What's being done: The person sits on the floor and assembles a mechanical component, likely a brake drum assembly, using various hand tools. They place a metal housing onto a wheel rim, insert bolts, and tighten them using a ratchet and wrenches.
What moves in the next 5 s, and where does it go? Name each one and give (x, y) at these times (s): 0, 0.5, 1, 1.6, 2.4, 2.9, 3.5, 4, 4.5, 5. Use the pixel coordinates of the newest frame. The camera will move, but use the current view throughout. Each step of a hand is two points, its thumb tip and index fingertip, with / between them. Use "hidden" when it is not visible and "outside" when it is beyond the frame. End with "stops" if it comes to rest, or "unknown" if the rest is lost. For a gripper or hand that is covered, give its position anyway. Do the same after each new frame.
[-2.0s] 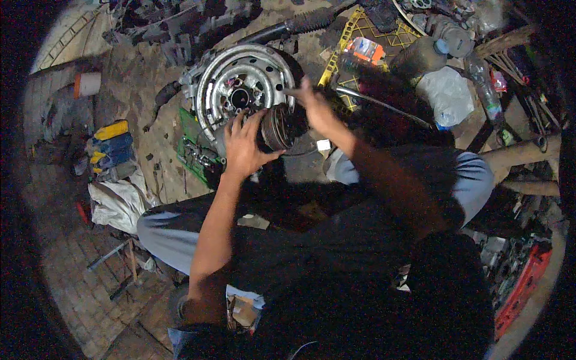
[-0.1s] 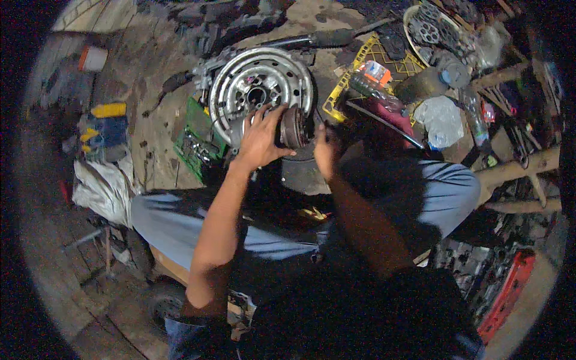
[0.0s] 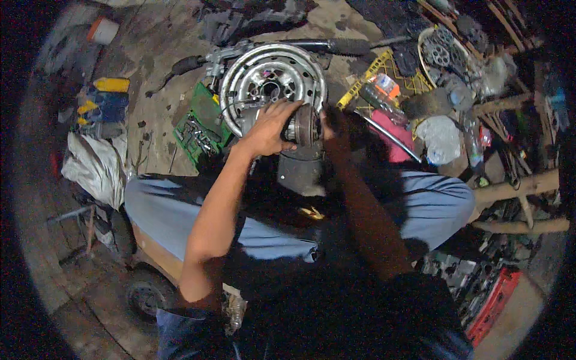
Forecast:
silver AC compressor with pulley: (286, 126) (285, 132) (289, 124) (293, 124) (300, 123) (284, 126) stops
hammer with metal pipe handle: (383, 131) (383, 131) (383, 131) (383, 131) (382, 128) (385, 119) (387, 68) (435, 71) (411, 70) (402, 76)
steel socket extension bar: (147, 159) (147, 159) (147, 159) (147, 159) (147, 159) (147, 159) (147, 159) (145, 169) (150, 180) (132, 142)
left hand: (291, 141)/(297, 103) (257, 121)/(254, 112) (254, 118)/(256, 111) (257, 117)/(259, 111) (265, 116)/(264, 111) (274, 143)/(257, 127) (193, 153)/(186, 152) (183, 168)/(181, 165) (187, 174)/(185, 173) (178, 106)/(188, 103)
right hand: (323, 114)/(323, 111) (292, 132)/(307, 116) (305, 130)/(326, 114) (308, 129)/(318, 115) (382, 140)/(386, 123) (384, 126)/(383, 114) (386, 45)/(395, 33) (426, 66)/(434, 45) (407, 64)/(423, 47) (392, 67)/(396, 66)

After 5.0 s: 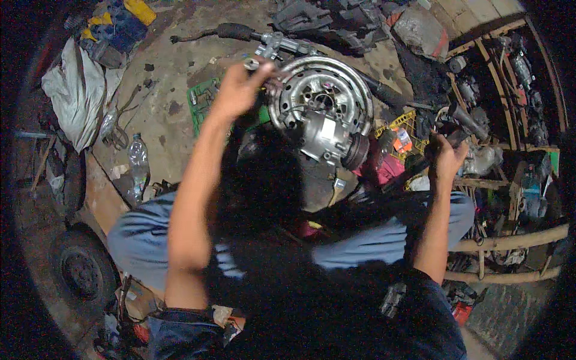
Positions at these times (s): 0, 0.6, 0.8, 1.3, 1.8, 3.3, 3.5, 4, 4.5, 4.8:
hammer with metal pipe handle: (446, 146) (436, 160) (433, 157) (433, 156) (435, 159) (430, 159) (430, 157) (425, 146) (422, 108) (420, 95)
steel socket extension bar: (259, 68) (321, 125) (319, 125) (309, 132) (310, 136) (318, 128) (317, 128) (330, 132) (316, 119) (310, 115)
left hand: (274, 64)/(273, 67) (322, 113)/(309, 107) (320, 114)/(309, 110) (307, 123)/(296, 116) (307, 134)/(295, 128) (317, 122)/(306, 115) (315, 121)/(305, 114) (334, 126)/(328, 120) (317, 112)/(314, 110) (309, 112)/(310, 111)
right hand: (441, 136)/(445, 137) (425, 149)/(432, 145) (423, 146)/(429, 141) (429, 144)/(430, 137) (430, 147)/(431, 142) (420, 149)/(425, 140) (423, 147)/(422, 141) (416, 132)/(422, 126) (408, 86)/(422, 67) (403, 72)/(413, 57)

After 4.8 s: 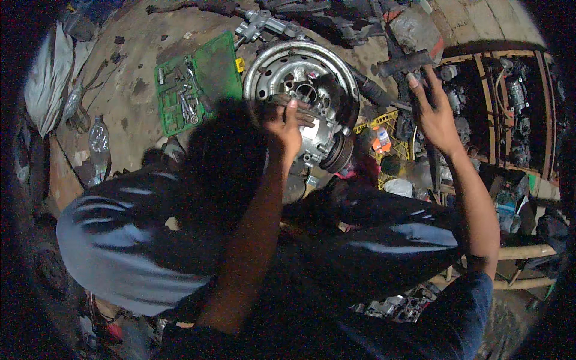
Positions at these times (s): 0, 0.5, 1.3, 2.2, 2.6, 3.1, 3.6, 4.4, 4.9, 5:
hammer with metal pipe handle: (423, 108) (411, 107) (395, 98) (357, 52) (353, 43) (358, 55) (362, 59) (398, 79) (439, 140) (437, 148)
steel socket extension bar: (292, 109) (306, 99) (320, 102) (316, 99) (317, 96) (311, 97) (314, 100) (320, 102) (293, 128) (282, 128)
left hand: (291, 105)/(291, 104) (312, 97)/(307, 97) (325, 97)/(319, 97) (329, 102)/(321, 106) (327, 98)/(319, 103) (325, 101)/(315, 104) (329, 103)/(317, 108) (322, 95)/(313, 101) (297, 122)/(293, 119) (296, 133)/(293, 128)
right hand: (411, 80)/(421, 65) (396, 85)/(403, 75) (380, 84)/(384, 70) (324, 62)/(327, 52) (325, 39)/(318, 24) (332, 59)/(312, 40) (327, 63)/(321, 49) (374, 69)/(372, 52) (420, 121)/(424, 97) (420, 135)/(425, 111)

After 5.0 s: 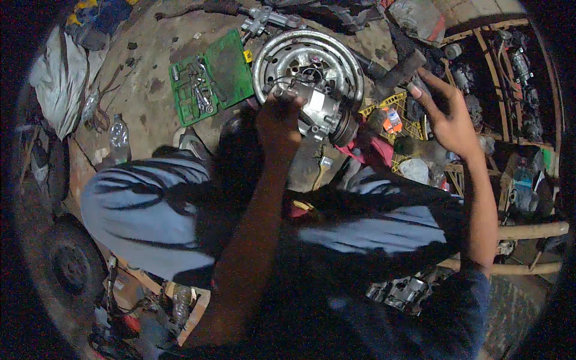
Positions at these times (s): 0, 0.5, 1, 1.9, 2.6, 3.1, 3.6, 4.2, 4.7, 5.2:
hammer with metal pipe handle: (436, 106) (432, 122) (428, 118) (339, 71) (349, 72) (334, 60) (335, 56) (348, 59) (338, 61) (342, 52)
steel socket extension bar: (292, 102) (305, 111) (306, 116) (304, 109) (315, 107) (312, 101) (313, 103) (314, 102) (319, 102) (328, 102)
left hand: (305, 105)/(301, 101) (313, 112)/(307, 104) (310, 114)/(303, 107) (311, 109)/(309, 105) (315, 102)/(310, 95) (318, 100)/(313, 94) (317, 101)/(312, 94) (317, 100)/(310, 92) (322, 100)/(318, 94) (333, 107)/(330, 102)
right hand: (417, 94)/(420, 75) (416, 107)/(423, 89) (412, 102)/(417, 87) (300, 72)/(294, 50) (312, 80)/(307, 62) (299, 70)/(296, 59) (302, 63)/(298, 43) (314, 64)/(312, 47) (304, 67)/(299, 53) (319, 73)/(318, 58)

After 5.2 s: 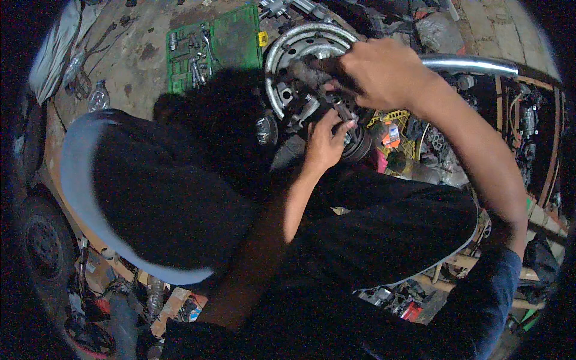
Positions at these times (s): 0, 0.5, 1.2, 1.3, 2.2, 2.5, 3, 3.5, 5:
hammer with metal pipe handle: (383, 68) (384, 67) (391, 66) (386, 59) (379, 44) (391, 66) (388, 65) (393, 53) (429, 71)
left hand: (347, 119)/(344, 112) (341, 108)/(338, 100) (348, 115)/(347, 111) (343, 110)/(342, 105) (345, 113)/(344, 106) (341, 107)/(340, 100) (338, 108)/(337, 102) (345, 113)/(343, 108) (361, 126)/(358, 119)
right hand: (350, 86)/(351, 65) (338, 70)/(332, 49) (355, 74)/(357, 54) (347, 60)/(343, 43) (334, 51)/(331, 25) (346, 71)/(339, 49) (340, 75)/(344, 56) (345, 59)/(343, 37) (397, 63)/(396, 35)

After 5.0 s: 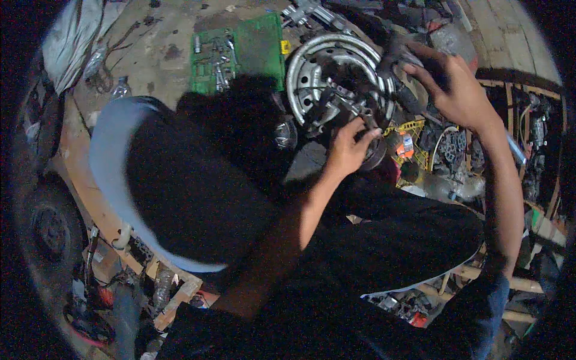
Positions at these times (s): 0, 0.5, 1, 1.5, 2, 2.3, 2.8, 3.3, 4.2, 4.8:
hammer with metal pipe handle: (441, 85) (453, 135) (438, 147) (439, 150) (332, 171) (311, 164) (308, 164) (304, 161) (305, 156) (382, 160)
steel socket extension bar: (367, 121) (369, 146) (224, 104) (170, 87) (205, 102) (231, 109) hidden hidden hidden hidden
long thin screwdriver: hidden hidden hidden hidden hidden hidden hidden hidden (229, 105) (293, 93)
left hand: (378, 135)/(375, 128) (379, 155)/(374, 146) (219, 97)/(178, 89) (158, 65)/(124, 64) (195, 99)/(184, 98) (216, 116)/(208, 115) (214, 87)/(205, 87) (231, 97)/(212, 93) (204, 81)/(207, 77) (238, 79)/(245, 69)
right hand: (412, 76)/(411, 51) (435, 119)/(441, 97) (422, 135)/(428, 109) (440, 136)/(445, 120) (351, 157)/(337, 155) (314, 149)/(316, 146) (303, 152)/(307, 148) (298, 150)/(305, 147) (286, 136)/(295, 131) (383, 133)/(385, 127)

